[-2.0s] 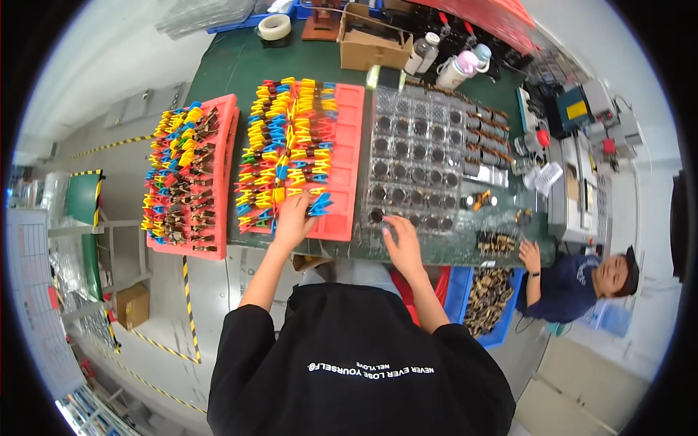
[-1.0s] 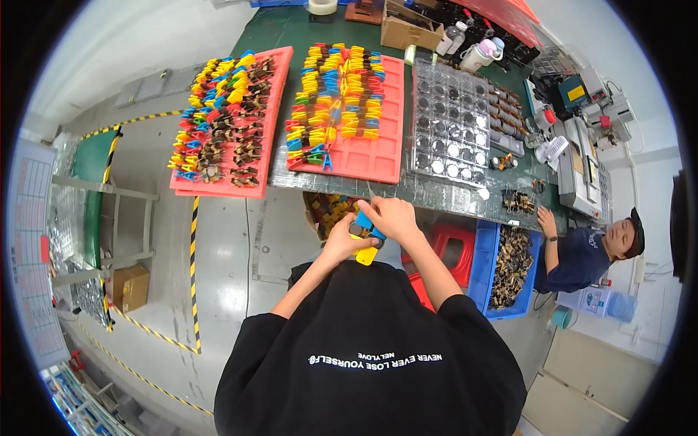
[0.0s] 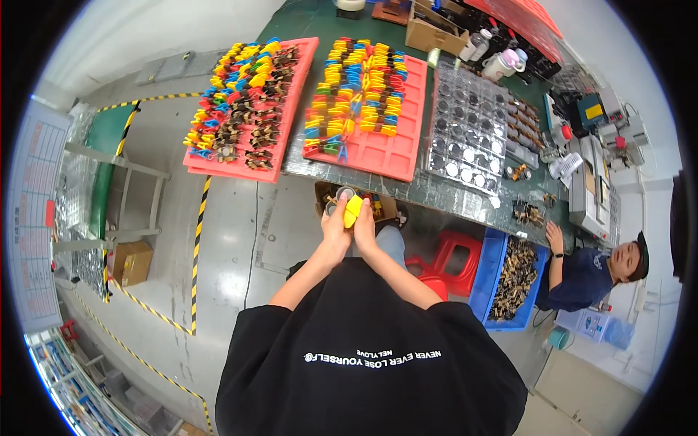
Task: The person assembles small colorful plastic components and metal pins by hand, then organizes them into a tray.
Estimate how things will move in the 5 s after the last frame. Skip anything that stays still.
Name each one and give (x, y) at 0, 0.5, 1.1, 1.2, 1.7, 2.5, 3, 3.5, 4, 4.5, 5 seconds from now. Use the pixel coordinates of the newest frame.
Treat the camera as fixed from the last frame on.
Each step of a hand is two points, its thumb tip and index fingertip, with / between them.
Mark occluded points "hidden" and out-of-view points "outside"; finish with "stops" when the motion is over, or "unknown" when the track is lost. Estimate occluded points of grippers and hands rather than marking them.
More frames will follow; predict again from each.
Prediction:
yellow and blue clip pair: hidden hidden hidden hidden hidden (380, 134) (380, 134) (380, 134) (402, 191) (387, 231) (384, 228)
pair of yellow clips: hidden hidden hidden hidden hidden hidden hidden hidden (398, 220) (375, 249) (362, 249)
dark round disc: (332, 208) (344, 205) (328, 215) (323, 220) (353, 228) (479, 100) (469, 93) hidden hidden hidden hidden
dark round disc: (346, 195) (337, 212) (329, 229) (323, 232) (352, 216) (397, 191) hidden hidden hidden hidden hidden
left hand: (343, 197)/(342, 198) (349, 197)/(345, 205) (321, 207)/(325, 216) (316, 210)/(320, 220) (361, 215)/(358, 225) (393, 181)/(399, 189) (383, 155)/(378, 148) (366, 131)/(369, 124) (410, 206)/(410, 196) (392, 236)/(392, 238) (382, 246)/(379, 243)
right hand: (369, 200)/(354, 206) (369, 199)/(366, 214) (365, 203)/(366, 216) (364, 203)/(366, 219) (362, 226)/(356, 217) (483, 98)/(484, 99) (473, 98)/(477, 90) (464, 163)/(467, 152) (415, 188)/(421, 177) (392, 210)/(399, 222) (388, 209)/(395, 222)

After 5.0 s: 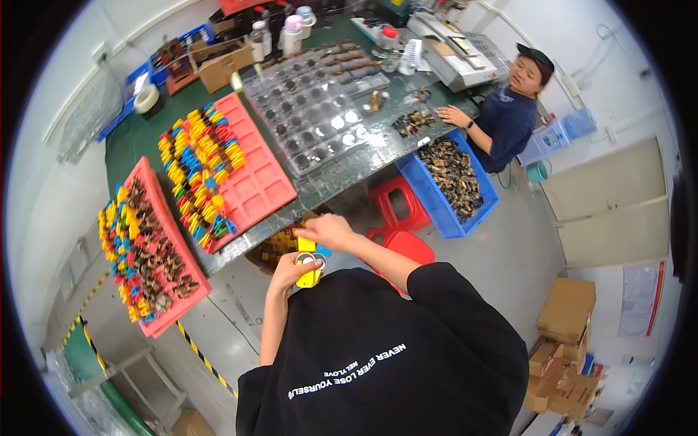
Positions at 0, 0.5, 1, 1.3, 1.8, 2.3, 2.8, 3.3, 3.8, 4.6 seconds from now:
pair of yellow clips: (309, 278) (280, 285) (291, 261) (296, 256) (287, 245) hidden hidden hidden hidden hidden
dark round disc: (305, 259) (271, 272) (275, 256) (280, 256) (282, 264) (301, 254) (290, 137) (265, 97) hidden hidden
left hand: (320, 262)/(318, 261) (266, 273)/(272, 273) (275, 257)/(275, 258) (280, 255)/(284, 264) (277, 265)/(284, 271) (298, 237)/(303, 248) (293, 148)/(309, 151) (266, 191)/(272, 187) (275, 123)/(276, 124) (230, 3)/outside
right hand: (297, 233)/(314, 235) (303, 222)/(307, 238) (291, 238)/(286, 253) (295, 232)/(298, 248) (298, 243)/(298, 230) (306, 245)/(292, 242) (298, 130)/(296, 129) (266, 95)/(266, 91) (260, 86)/(258, 81) outside

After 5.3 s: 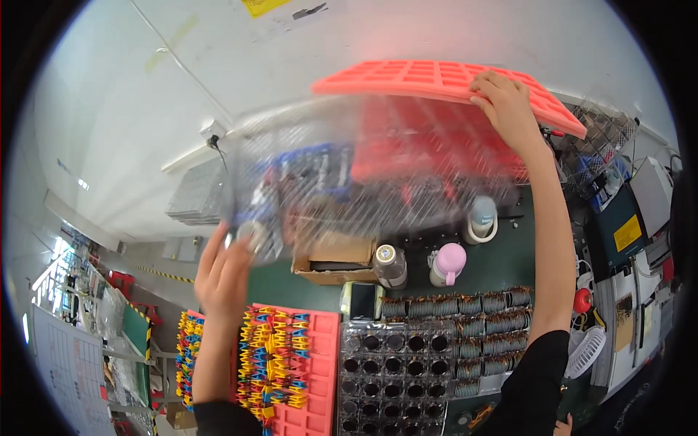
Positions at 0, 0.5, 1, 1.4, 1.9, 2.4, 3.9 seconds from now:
clear plastic compartment tray: (365, 174) (344, 394) (394, 391) (393, 384) stops
empty pink compartment tray: (449, 85) (451, 129) stops
pair of yellow clips: hidden hidden hidden (308, 385) (308, 385) outside outside
left hand: (242, 256)/(243, 253) (241, 395)/(239, 390) (360, 413)/(348, 393) (347, 399)/(349, 381) (296, 384)/(296, 378) outside outside
right hand: (480, 98)/(477, 88) (471, 365)/(492, 339) outside/(445, 435) (421, 434)/(444, 425) outside outside outside

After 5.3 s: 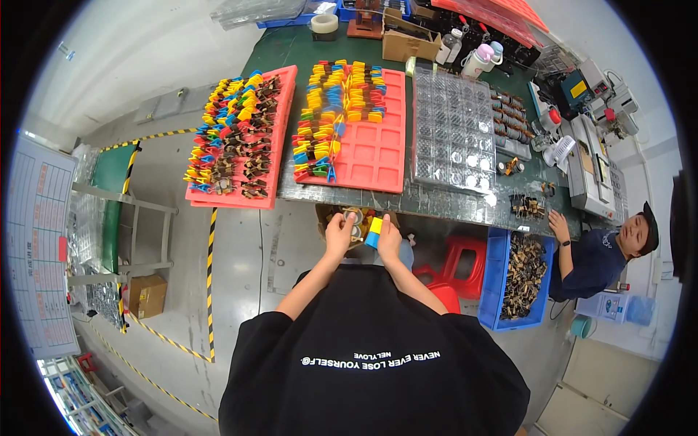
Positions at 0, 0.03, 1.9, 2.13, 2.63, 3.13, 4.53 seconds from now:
blue and green clip pair: (321, 167) (321, 167) (321, 167) (309, 167) (365, 220) (363, 241) hidden
red and yellow clip pair: hidden hidden hidden hidden (375, 264) (368, 268) (368, 235)
dark round disc: (352, 216) (348, 216) (424, 170) stops
dark round disc: (356, 232) (350, 231) (441, 173) stops
left hand: (351, 215)/(346, 228) (347, 214)/(341, 228) (305, 180)/(306, 166) (305, 182)/(299, 176) (381, 248)/(374, 231) (374, 257)/(372, 251) (358, 223)/(355, 226)
right hand: (385, 215)/(378, 228) (385, 216)/(379, 229) (426, 267)/(423, 267) (418, 261)/(417, 261) (354, 214)/(366, 208) (352, 224)/(368, 229) (382, 213)/(372, 225)

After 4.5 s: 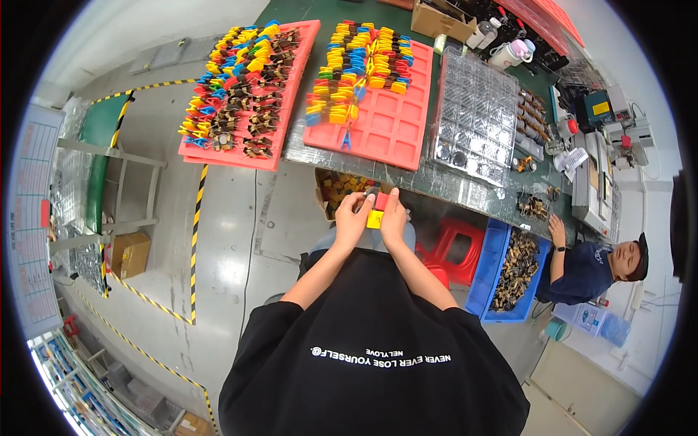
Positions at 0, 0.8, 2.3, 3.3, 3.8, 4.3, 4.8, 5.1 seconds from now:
yellow and red clip pair: hidden hidden (332, 117) (392, 186) (381, 196) (395, 206) hidden hidden
pair of blue clips: hidden hidden hidden (390, 216) (383, 231) (378, 245) (361, 210) (372, 203)
dark round disc: (370, 194) (399, 206) (474, 165) stops
dark round disc: hidden (388, 223) (489, 172) stops
dark round disc: hidden hidden hidden hidden hidden (390, 235) (362, 193) (374, 187)
dark round disc: hidden hidden hidden hidden hidden (373, 219) (343, 202) (352, 198)
left hand: (371, 197)/(367, 199) (392, 205)/(390, 211) (320, 132)/(319, 126) (394, 202)/(377, 183) (387, 215)/(384, 202) (385, 233)/(383, 221) (356, 198)/(352, 195) (367, 193)/(361, 190)
right hand: (397, 190)/(382, 199) (398, 210)/(397, 207) (465, 212)/(472, 203) (397, 188)/(401, 181) (390, 186)/(398, 175) (396, 181)/(403, 195) (389, 196)/(368, 203) (388, 198)/(367, 195)

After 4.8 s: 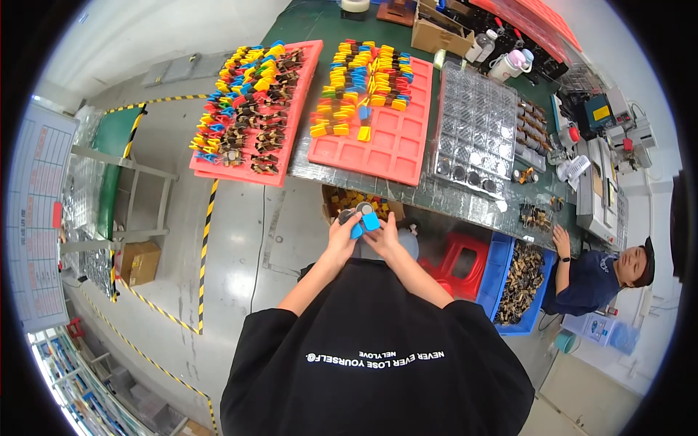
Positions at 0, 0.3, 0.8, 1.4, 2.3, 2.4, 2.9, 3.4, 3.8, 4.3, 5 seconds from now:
pair of blue clips: (365, 225) (376, 218) (380, 219) (382, 222) hidden hidden hidden hidden hidden hidden hidden
bunch of colored clips with discs: hidden hidden hidden hidden hidden hidden hidden hidden hidden (334, 141) (388, 201)
dark round disc: (364, 208) (376, 202) (377, 206) (352, 206) (474, 216) (496, 209) (500, 193) stops
dark round disc: (347, 217) (356, 213) (356, 218) (355, 224) (421, 198) (433, 186) (446, 151) stops
left hand: (359, 213)/(356, 210) (370, 208)/(365, 205) (360, 199)/(366, 202) (348, 199)/(349, 208) (418, 199)/(417, 200) (430, 191)/(430, 183) (441, 159)/(446, 143) (378, 136)/(366, 118) (362, 131)/(347, 116) (328, 143)/(327, 138) (387, 207)/(384, 198)
right hand: (393, 211)/(373, 217) (392, 213)/(371, 210) (399, 203)/(385, 213) (398, 204)/(386, 217) (475, 219)/(476, 219) (494, 212)/(496, 212) (497, 196)/(502, 195) (497, 221)/(499, 219) (479, 251)/(481, 246) (468, 259)/(468, 254) (412, 201)/(423, 192)

